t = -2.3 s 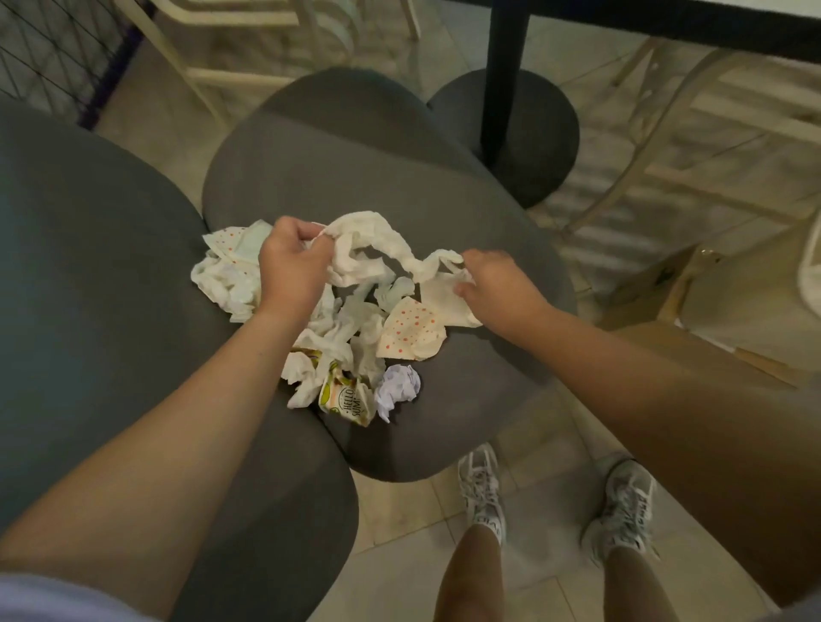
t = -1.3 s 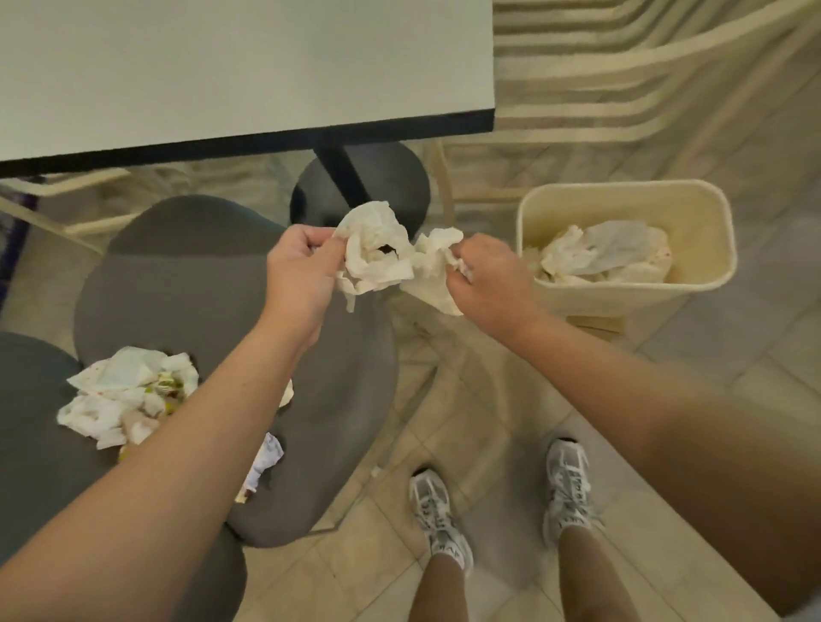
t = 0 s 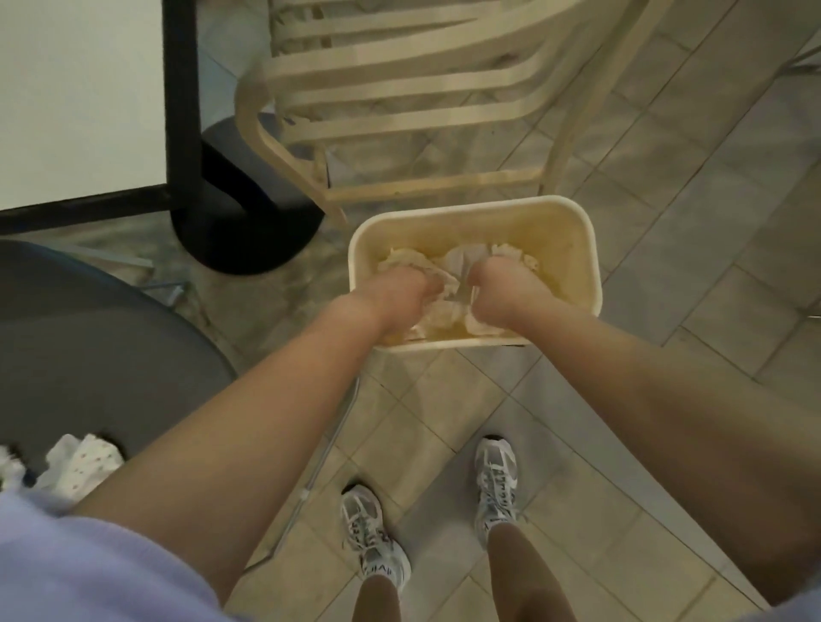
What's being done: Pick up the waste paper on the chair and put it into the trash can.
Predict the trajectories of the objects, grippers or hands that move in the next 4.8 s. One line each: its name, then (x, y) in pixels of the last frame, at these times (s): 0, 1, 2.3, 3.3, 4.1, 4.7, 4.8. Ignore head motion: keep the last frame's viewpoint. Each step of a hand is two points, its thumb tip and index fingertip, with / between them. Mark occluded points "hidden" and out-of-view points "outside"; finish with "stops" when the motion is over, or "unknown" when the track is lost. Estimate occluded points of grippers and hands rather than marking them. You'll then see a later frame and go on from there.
flattened polka-dot paper cup: (115, 485) (115, 485) (108, 448) (112, 455) (90, 425) (474, 269) (517, 261)
small white tissue wad: hidden hidden (16, 486) (31, 473) (29, 454) (391, 287) (435, 271)
left hand: (417, 302)/(447, 285) outside/(1, 490) (80, 498)/(75, 486) (77, 463)/(52, 434) (78, 447)/(70, 415) (414, 303)/(413, 253) (451, 295)/(455, 246)
right hand: (482, 292)/(472, 285) outside/(19, 458) (133, 477)/(130, 443) (141, 476)/(141, 440) (126, 447)/(135, 399) (462, 303)/(483, 270) (493, 291)/(509, 260)

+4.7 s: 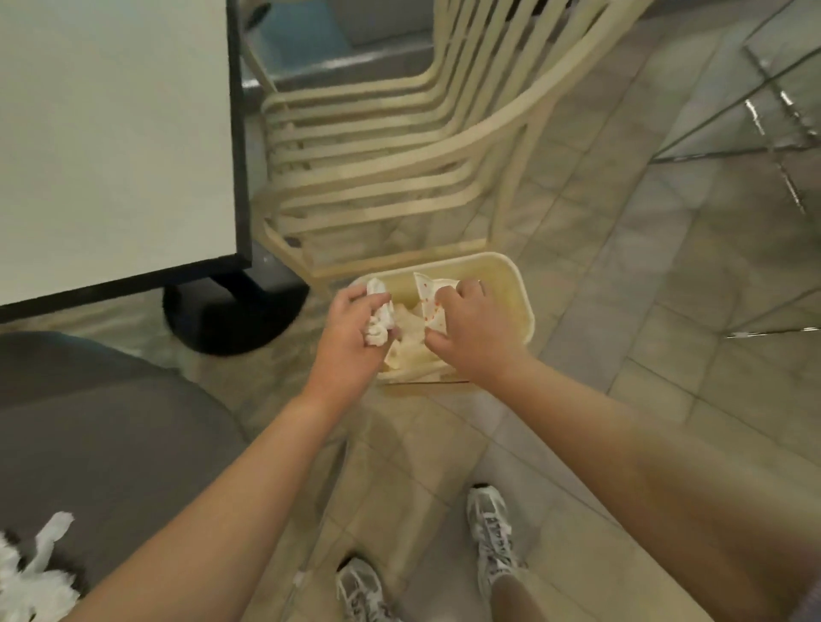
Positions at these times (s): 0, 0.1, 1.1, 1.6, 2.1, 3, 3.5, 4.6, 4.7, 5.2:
flattened polka-dot paper cup: (434, 298) (458, 294) (469, 315) stops
small white tissue wad: (378, 317) (407, 305) hidden hidden hidden hidden hidden hidden hidden hidden
large crumpled white tissue: (36, 583) (36, 583) (36, 583) (36, 583) (55, 601) (20, 562) (10, 557) outside (36, 488) (329, 340)
small white tissue scrap: hidden hidden hidden hidden hidden hidden hidden (88, 497) (119, 481) (302, 388)
left hand: (395, 330)/(391, 295) (421, 323)/(421, 289) (214, 418)/(223, 384) outside/(17, 537) (22, 612)/(41, 574) outside outside outside outside (330, 320)/(334, 317)
right hand: (430, 328)/(442, 304) (451, 318)/(461, 297) (225, 383)/(235, 370) (32, 511)/(52, 489) outside/(42, 583) (4, 586)/(22, 552) (28, 551)/(17, 521) (114, 500)/(90, 490) (129, 491)/(112, 471) (309, 363)/(313, 358)

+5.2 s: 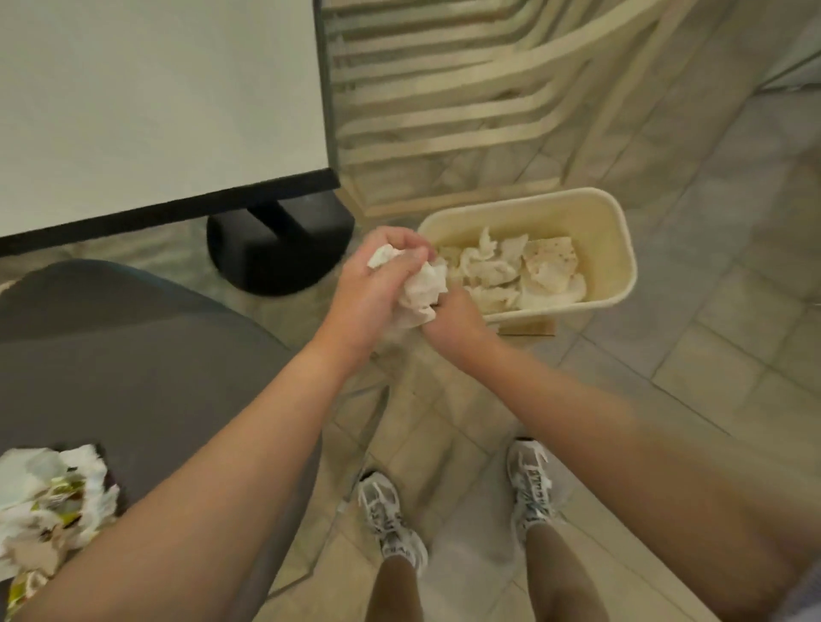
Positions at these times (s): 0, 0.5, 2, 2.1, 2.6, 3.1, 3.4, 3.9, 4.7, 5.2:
large crumpled white tissue: (413, 278) (513, 254) (502, 261) (502, 261) (502, 261) (502, 261) (502, 261) (502, 261) hidden hidden
small white tissue scrap: (375, 329) (562, 246) hidden hidden hidden hidden hidden hidden hidden hidden
crushed green and white printed paper cup: (144, 562) (144, 562) (144, 562) (144, 562) (150, 536) (154, 503) (189, 446) (374, 309) (524, 276) (524, 276)
crumpled lavender paper ball: (173, 553) (173, 553) (173, 553) (173, 553) (183, 568) (191, 504) (239, 432) (419, 299) (514, 259) (564, 238)
left hand: (426, 254)/(433, 250) (525, 268)/(536, 239) (98, 475)/(86, 434) (77, 506)/(69, 466) (177, 567)/(154, 518) (168, 541)/(154, 482) (197, 488)/(190, 428) (385, 353)/(384, 288) (521, 287)/(514, 226) (373, 330)/(377, 285)
right hand: (393, 302)/(395, 297) (559, 254)/(553, 231) (125, 451)/(107, 421) (118, 476)/(100, 448) (181, 576)/(160, 566) (184, 498)/(169, 490) (225, 438)/(220, 423) (427, 308)/(423, 292) (567, 251)/(550, 239) (408, 297)/(400, 284)

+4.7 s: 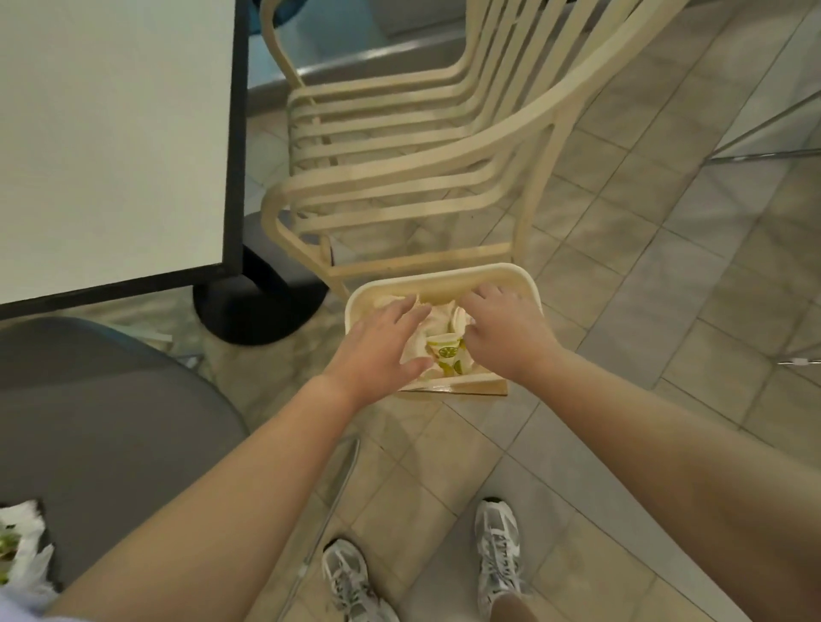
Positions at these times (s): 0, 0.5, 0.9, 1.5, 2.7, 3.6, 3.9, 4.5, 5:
crumpled lavender paper ball: (438, 327) (490, 306) (490, 306) (490, 306) (490, 306) (490, 306) (490, 306) hidden hidden
flattened yellow patterned paper cup: outside outside outside outside (35, 612) (138, 532) (264, 432) (422, 334) (419, 352)
small folded white tissue: (18, 520) (18, 520) (18, 520) (18, 520) (69, 539) (186, 457) (297, 386) (480, 290) (493, 301)
left hand: (433, 358)/(429, 299) (290, 398)/(298, 354) (118, 486)/(123, 448) (26, 583)/(7, 560) outside (106, 528)/(97, 495) (239, 414)/(232, 386) (424, 349)/(412, 300) (408, 381)/(408, 363)
right hand: (474, 325)/(463, 311) (320, 368)/(318, 354) (140, 451)/(142, 430) outside (62, 534)/(64, 535) (190, 465)/(170, 443) (303, 377)/(303, 384) (505, 326)/(481, 308) (450, 350)/(427, 327)

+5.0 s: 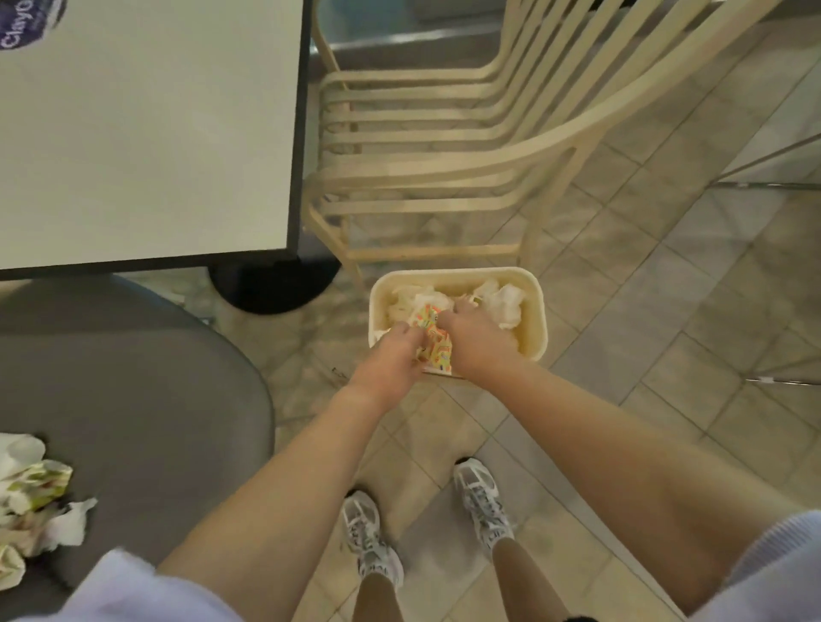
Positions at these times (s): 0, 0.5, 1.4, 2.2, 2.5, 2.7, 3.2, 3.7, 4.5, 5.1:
flattened yellow patterned paper cup: (434, 340) (448, 329) (432, 323) (432, 323) (432, 323) (432, 323) (432, 323) (432, 323) (432, 323) hidden
bunch of tissue, brown paper and printed cup: (15, 545) (15, 545) (15, 545) (7, 522) (21, 527) (34, 517) (100, 492) (58, 475) (223, 362) (461, 321)
crushed green and yellow paper cup: (39, 485) (39, 485) (39, 485) (39, 485) (47, 502) (66, 493) (117, 445) (153, 426) (282, 357) (487, 316)
left hand: (422, 364)/(423, 348) (433, 332)/(440, 323) (190, 413)/(195, 391) (47, 512)/(26, 508) (42, 534)/(32, 517) (58, 527)/(50, 515) (93, 500)/(91, 484) (50, 476)/(35, 470) (237, 373)/(219, 346) (451, 324)/(452, 320)
right hand: (462, 341)/(443, 319) (467, 336)/(442, 321) (229, 375)/(224, 356) (51, 482)/(20, 475) (62, 486)/(8, 504) (60, 483)/(41, 488) (121, 425)/(110, 421) (157, 409)/(148, 402) (276, 345)/(283, 327) (498, 315)/(492, 298)

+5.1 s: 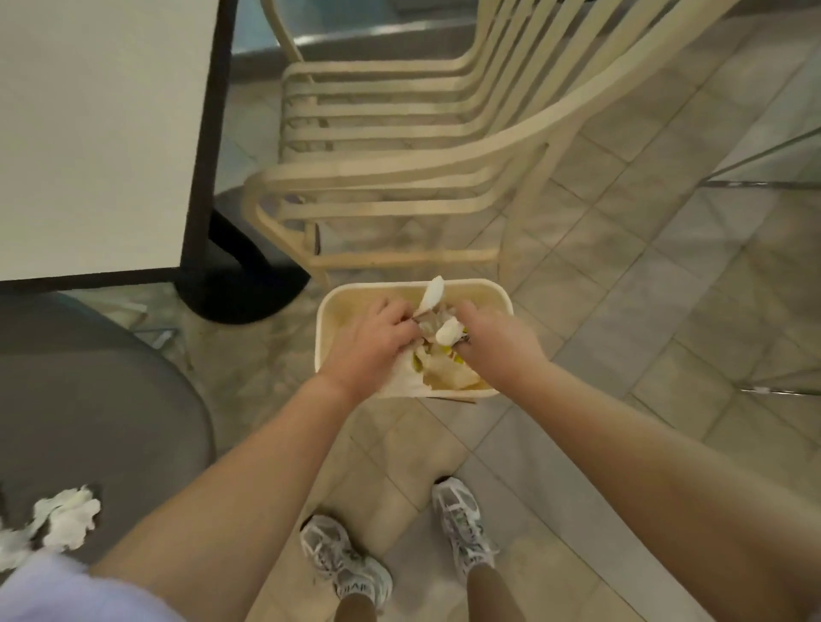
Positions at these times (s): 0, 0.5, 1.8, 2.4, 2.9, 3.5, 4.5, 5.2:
bunch of tissue, brown paper and printed cup: (417, 344) (405, 340) hidden hidden hidden (326, 364) hidden hidden
crushed green and yellow paper cup: (449, 336) hidden hidden hidden hidden (376, 376) hidden hidden
long twisted white tissue: (54, 523) (54, 523) (54, 523) (54, 528) (60, 510) (165, 394) (412, 350) hidden
left hand: (408, 345)/(410, 340) (397, 370)/(410, 335) (23, 552)/(10, 522) (17, 551)/(28, 526) (1, 553)/(14, 536) (134, 401)/(119, 381) (380, 358)/(400, 345) (61, 505)/(76, 463)
right hand: (463, 334)/(457, 314) (453, 359)/(438, 319) (59, 528)/(39, 495) (75, 507)/(66, 512) (88, 488)/(83, 483) (196, 406)/(211, 394) (458, 348)/(436, 334) (132, 430)/(115, 417)

